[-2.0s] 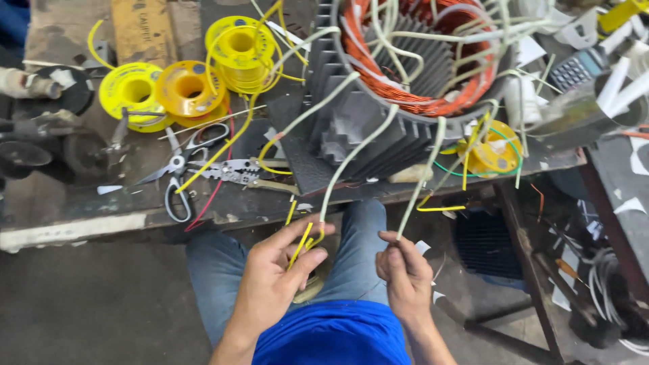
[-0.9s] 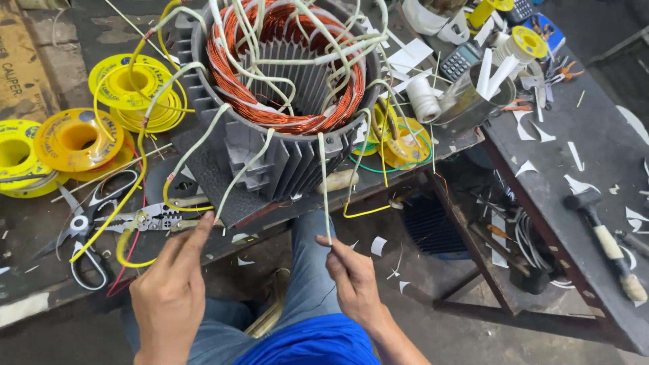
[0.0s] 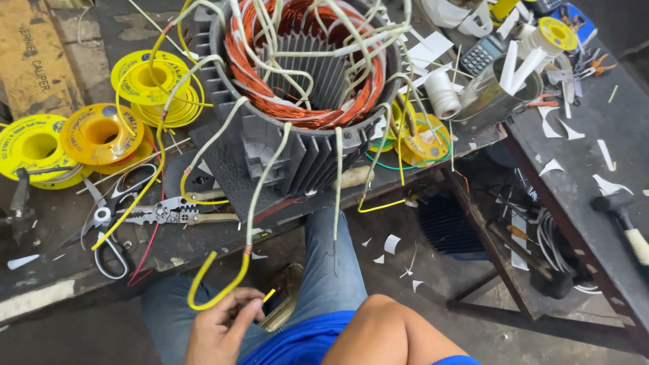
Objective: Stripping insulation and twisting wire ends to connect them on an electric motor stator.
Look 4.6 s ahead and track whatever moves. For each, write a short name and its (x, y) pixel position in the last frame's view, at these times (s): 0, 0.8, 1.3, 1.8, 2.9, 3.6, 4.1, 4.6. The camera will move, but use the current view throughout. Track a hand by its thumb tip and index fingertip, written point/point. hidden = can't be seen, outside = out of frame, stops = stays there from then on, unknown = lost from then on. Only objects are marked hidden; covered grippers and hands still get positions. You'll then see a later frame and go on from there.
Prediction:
short yellow wire piece: (267, 297) (261, 298) (260, 294) (234, 268) outside (265, 299) (176, 343) (208, 306)
wire stripper pliers: (177, 211) (177, 211) (177, 211) (177, 211) (240, 350) (334, 301) (340, 329) (295, 306)
left hand: (255, 304)/(261, 298) (250, 301)/(257, 298) (249, 297)/(257, 297) (229, 274)/(229, 262) outside (276, 296)/(269, 316) (239, 336)/(253, 316) (248, 307)/(261, 304)

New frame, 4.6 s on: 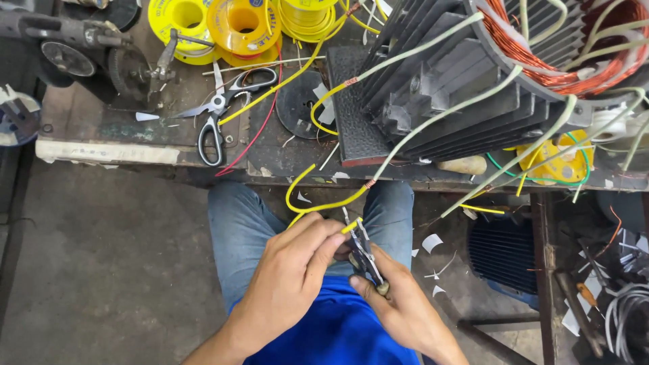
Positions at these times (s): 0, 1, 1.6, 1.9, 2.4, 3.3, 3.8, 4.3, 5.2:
short yellow wire piece: (299, 218) (298, 202) (268, 208) (257, 210) (249, 214) (240, 211) (230, 203) (213, 207) (284, 221)
wire stripper pliers: (365, 255) (360, 242) (363, 242) (361, 242) (353, 241) (355, 248) (355, 245) (354, 244) (361, 231)
left hand: (338, 236)/(346, 239) (337, 225)/(342, 223) (341, 219)/(342, 217) (340, 218)/(339, 217) (331, 220)/(331, 222) (326, 225)/(334, 222) (328, 219)/(331, 220) (327, 222)/(331, 220) (347, 200)/(349, 205)
right hand: (350, 279)/(341, 248) (351, 270)/(347, 230) (356, 267)/(356, 219) (353, 268)/(355, 219) (348, 256)/(348, 250) (346, 273)/(343, 233) (347, 269)/(345, 229) (349, 268)/(346, 229) (352, 234)/(349, 242)

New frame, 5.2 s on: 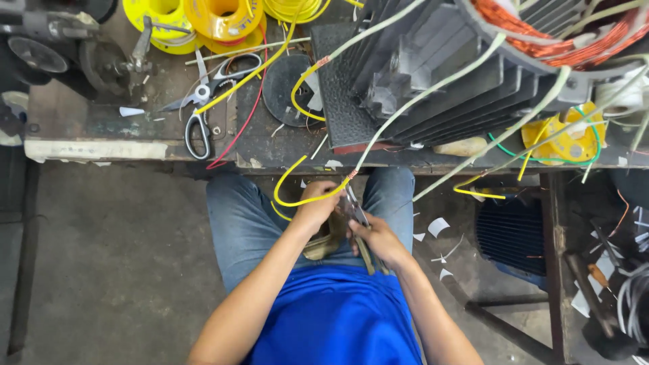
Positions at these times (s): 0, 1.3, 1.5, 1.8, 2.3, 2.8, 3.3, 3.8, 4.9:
short yellow wire piece: (280, 213) (365, 231) (363, 237) (360, 244) (324, 253) (325, 223) (372, 226) (329, 269) hidden
wire stripper pliers: (358, 221) (359, 196) (361, 197) (365, 188) (368, 196) (352, 213) (350, 199) (353, 231) (274, 84)
left hand: (343, 189)/(346, 195) (343, 178)/(349, 180) (340, 179)/(351, 184) (341, 188)/(345, 195) (327, 203)/(333, 217) (345, 175)/(354, 181) (346, 175)/(347, 175) (328, 217)/(342, 200) (250, 225)/(265, 210)
right hand: (349, 224)/(345, 233) (347, 212)/(341, 204) (357, 212)/(349, 203) (365, 200)/(361, 196) (375, 198)/(371, 195) (339, 207)/(338, 199) (337, 205)/(334, 188) (341, 240)/(329, 220) (289, 188)/(293, 156)

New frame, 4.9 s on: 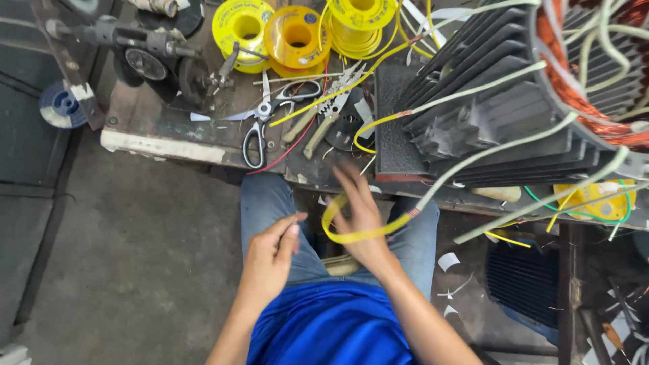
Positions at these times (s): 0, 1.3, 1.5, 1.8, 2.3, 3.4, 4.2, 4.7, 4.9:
short yellow wire piece: hidden (359, 257) (351, 244) (341, 231) (402, 298) (465, 301) (495, 274) (514, 327) (524, 334)
white-sleeved stator lead with bare copper end: (548, 201) (548, 201) (548, 201) (548, 201) (546, 199) (564, 205) (563, 202) (566, 209) (563, 209)
left hand: (294, 228)/(307, 216) (411, 285)/(413, 285) (415, 285)/(415, 284) (416, 290)/(417, 280) (423, 256)/(428, 253) (488, 285)/(485, 279) (504, 281)/(492, 281) (512, 282)/(496, 284) (512, 280)/(497, 286)
right hand: (331, 199)/(339, 170) (428, 294)/(427, 273) (429, 292)/(423, 283) (421, 283)/(429, 304) (454, 268)/(444, 259) (467, 289)/(472, 274) (473, 288)/(480, 282) (490, 293)/(496, 289) (495, 297)/(502, 291)

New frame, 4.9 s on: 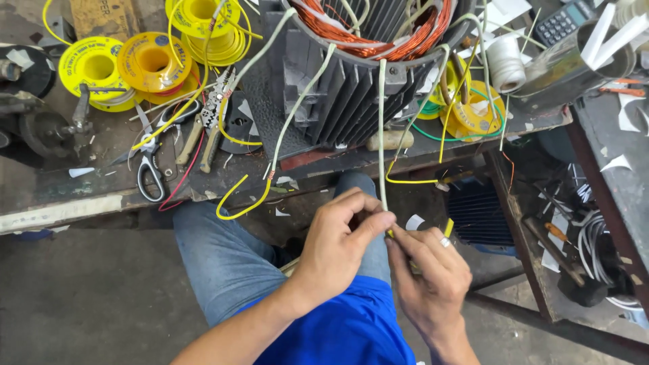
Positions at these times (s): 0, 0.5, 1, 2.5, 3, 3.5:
short yellow wire piece: (421, 260) (501, 221) (513, 172) (490, 175) (481, 171) (457, 184)
white-sleeved stator lead with bare copper end: (381, 137) (381, 117) (369, 105) (345, 100) (346, 99) (350, 103)
left hand: (393, 216)/(385, 227) (408, 214)/(402, 215) (404, 205)/(397, 207) (387, 183)/(389, 188) (387, 187)/(390, 190) (390, 194)/(389, 197)
right hand: (391, 237)/(392, 229) (415, 228)/(413, 225) (417, 215)/(412, 202) (467, 200)/(472, 166) (499, 193)/(479, 176) (458, 172)/(478, 164)

